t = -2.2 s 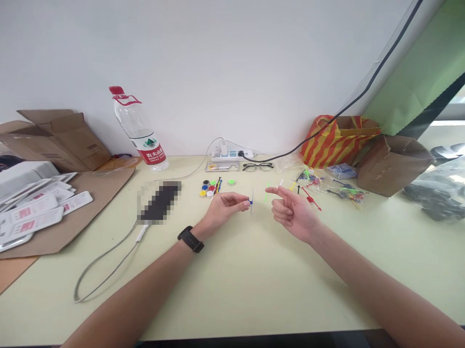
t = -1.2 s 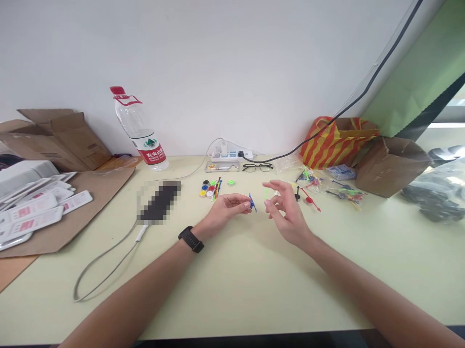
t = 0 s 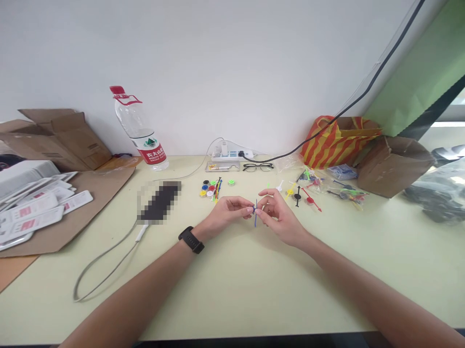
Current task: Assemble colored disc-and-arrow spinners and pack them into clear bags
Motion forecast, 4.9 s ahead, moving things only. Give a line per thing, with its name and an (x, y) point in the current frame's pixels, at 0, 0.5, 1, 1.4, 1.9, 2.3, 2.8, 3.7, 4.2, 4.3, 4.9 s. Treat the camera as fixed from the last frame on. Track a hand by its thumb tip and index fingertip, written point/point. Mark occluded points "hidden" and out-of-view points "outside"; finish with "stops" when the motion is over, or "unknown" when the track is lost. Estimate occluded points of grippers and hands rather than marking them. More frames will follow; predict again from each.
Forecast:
blue disc-and-arrow spinner: (256, 211) (254, 208) (253, 206) (255, 208) (253, 207) (255, 207) (266, 208) (280, 206) stops
green plastic arrow: (267, 194) (267, 194) (267, 194) (267, 194) (267, 194) hidden hidden (263, 203) (250, 214) (251, 215) (248, 211)
left hand: (254, 211)/(255, 210) (252, 209)/(254, 206) (251, 207)/(252, 205) (253, 211)/(254, 209) (253, 209)/(253, 206) (253, 211)/(254, 207) (253, 208)/(253, 204) (246, 207)/(251, 204) (247, 214)/(254, 212) (247, 212)/(252, 215) (243, 210)/(253, 209)
right hand: (256, 212)/(259, 198) (266, 195)/(271, 186) (264, 199)/(265, 192) (257, 212)/(257, 196) (288, 185)/(266, 202) (258, 208)/(259, 197) (268, 213)/(263, 208) (260, 221)/(259, 215) (260, 222)/(254, 221) (260, 222)/(253, 221) (257, 218)/(251, 220)

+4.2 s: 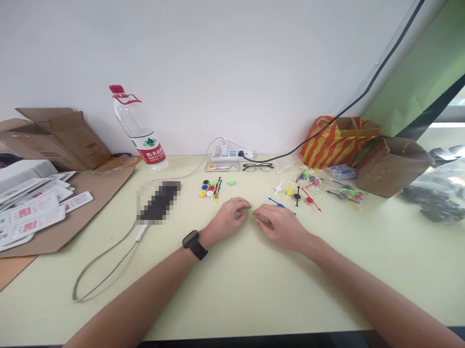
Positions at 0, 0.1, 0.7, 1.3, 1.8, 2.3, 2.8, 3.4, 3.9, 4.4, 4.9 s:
green plastic arrow: (251, 214) (251, 215) (248, 211) (247, 214) (256, 208) (269, 197) (263, 198) (236, 221) (237, 219) (240, 219) (239, 223)
green plastic disc: (231, 182) (231, 182) (231, 182) (231, 182) (231, 182) (237, 199) (243, 220) (243, 217) (242, 216) (241, 215) (240, 219)
left hand: (247, 214)/(255, 211) (247, 212)/(253, 215) (243, 210)/(253, 208) (242, 203)/(239, 206) (252, 210)/(255, 206) (241, 190)/(238, 184) (246, 226)/(248, 221) (250, 232)/(249, 216) (248, 226)/(249, 215) (247, 226)/(249, 215) (246, 228)/(245, 222)
right hand: (260, 221)/(254, 221) (260, 221)/(254, 221) (257, 218)/(252, 219) (253, 220)/(248, 220) (259, 213)/(253, 207) (268, 201)/(265, 205) (267, 203)/(265, 208) (256, 221)/(246, 212) (255, 224)/(244, 218) stops

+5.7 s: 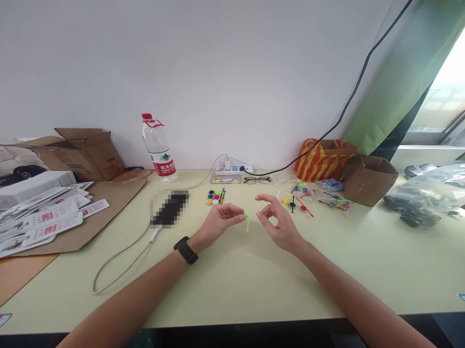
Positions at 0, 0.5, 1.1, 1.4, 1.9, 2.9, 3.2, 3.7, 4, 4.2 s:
blue disc-and-arrow spinner: (277, 210) (277, 210) (277, 210) (277, 210) (277, 210) (277, 210) (277, 210) (276, 213) (271, 216) (269, 224)
green plastic arrow: (247, 220) (246, 214) (250, 223) (249, 223) (247, 216) (258, 226) (259, 224) (260, 226) (263, 226) (260, 222)
green plastic disc: (246, 216) (245, 214) (250, 220) (249, 220) (247, 216) (258, 224) stops
white disc-and-arrow spinner: (276, 198) (276, 198) (276, 198) (276, 198) (276, 198) (276, 198) (276, 198) (268, 205) (261, 209) (256, 213)
yellow disc-and-arrow spinner: (286, 201) (286, 201) (286, 201) (286, 201) (286, 201) (286, 201) (282, 205) (274, 211) (268, 216) (264, 219)
left hand: (245, 219)/(244, 213) (245, 218)/(243, 213) (249, 223)/(247, 218) (249, 221)/(247, 217) (247, 219)/(245, 215) (250, 223)/(249, 214) (250, 226)/(250, 221) (259, 253)/(265, 236) (258, 248)/(265, 229) (256, 245)/(263, 227)
right hand: (260, 214)/(257, 199) (264, 209)/(261, 211) (253, 220)/(255, 213) (260, 213)/(260, 206) (262, 210)/(260, 206) (259, 220)/(256, 208) (283, 196)/(284, 189) (274, 205)/(270, 199) (266, 215)/(261, 209) (267, 215)/(261, 209)

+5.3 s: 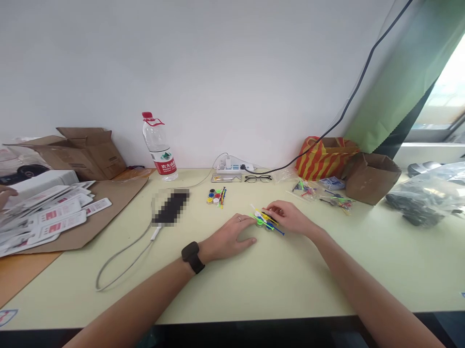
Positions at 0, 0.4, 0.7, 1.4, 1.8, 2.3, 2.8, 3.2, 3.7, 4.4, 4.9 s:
blue disc-and-arrow spinner: (270, 225) (265, 233) stops
small clear plastic bag: (283, 176) (283, 176) (283, 176) (283, 177) (288, 178) (267, 171) (253, 173) (252, 144) (252, 194) (256, 202) (250, 197)
left hand: (256, 242)/(263, 224) (253, 235)/(258, 221) (253, 236)/(259, 223) (253, 235)/(258, 222) (248, 218)/(251, 209) (269, 173)/(265, 168) (239, 165)/(237, 168) (250, 163)/(249, 166) (243, 206)/(238, 207) (244, 206)/(239, 208) (253, 190)/(249, 195)
right hand: (271, 212)/(267, 214) (268, 213)/(265, 215) (268, 215)/(265, 215) (270, 192)/(270, 188) (292, 176)/(289, 175) (264, 161)/(259, 155) (275, 179)/(266, 167) (268, 161)/(271, 155) (263, 179)/(261, 174) (263, 185)/(264, 187) (265, 183)/(261, 181)

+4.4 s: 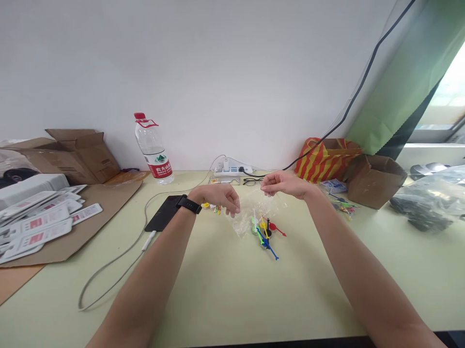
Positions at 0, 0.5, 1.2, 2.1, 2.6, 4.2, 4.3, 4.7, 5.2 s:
small clear plastic bag: (254, 210) (248, 205) (246, 210) (255, 182) (258, 183) (253, 179) (255, 179) (248, 184) (241, 174)
left hand: (241, 214)/(237, 215) (251, 197)/(247, 202) (268, 202)/(270, 191) (259, 177)/(257, 176) (261, 173)/(259, 177) (256, 174)/(255, 180) (253, 172)/(253, 177) (243, 170)/(244, 173) (238, 156)/(234, 158)
right hand: (262, 191)/(263, 192) (264, 189)/(260, 186) (259, 178)/(253, 172) (270, 182)/(244, 188) (266, 187)/(236, 187) (248, 191)/(244, 171) (249, 197)/(246, 172) (252, 217)/(246, 189) (250, 195)/(249, 186)

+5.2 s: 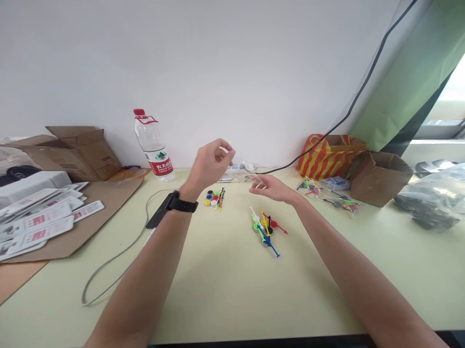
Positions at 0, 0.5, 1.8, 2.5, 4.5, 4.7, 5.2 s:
white disc-and-arrow spinner: (255, 217) (255, 217) (255, 217) (255, 217) hidden hidden (246, 206)
small clear plastic bag: (240, 171) (234, 170) (245, 178) (245, 177) (262, 168) (261, 175) (252, 193)
left hand: (237, 152)/(233, 155) (222, 145)/(218, 149) (229, 162)/(236, 168) (227, 160)/(234, 167) (252, 190)/(255, 196) (253, 191)/(259, 198) (247, 180)/(255, 183)
right hand: (250, 192)/(249, 183) (249, 183)/(250, 187) (260, 170)/(261, 175) (264, 170)/(266, 175) (278, 150)/(276, 146) (268, 167)/(265, 164) (264, 184)/(258, 177)

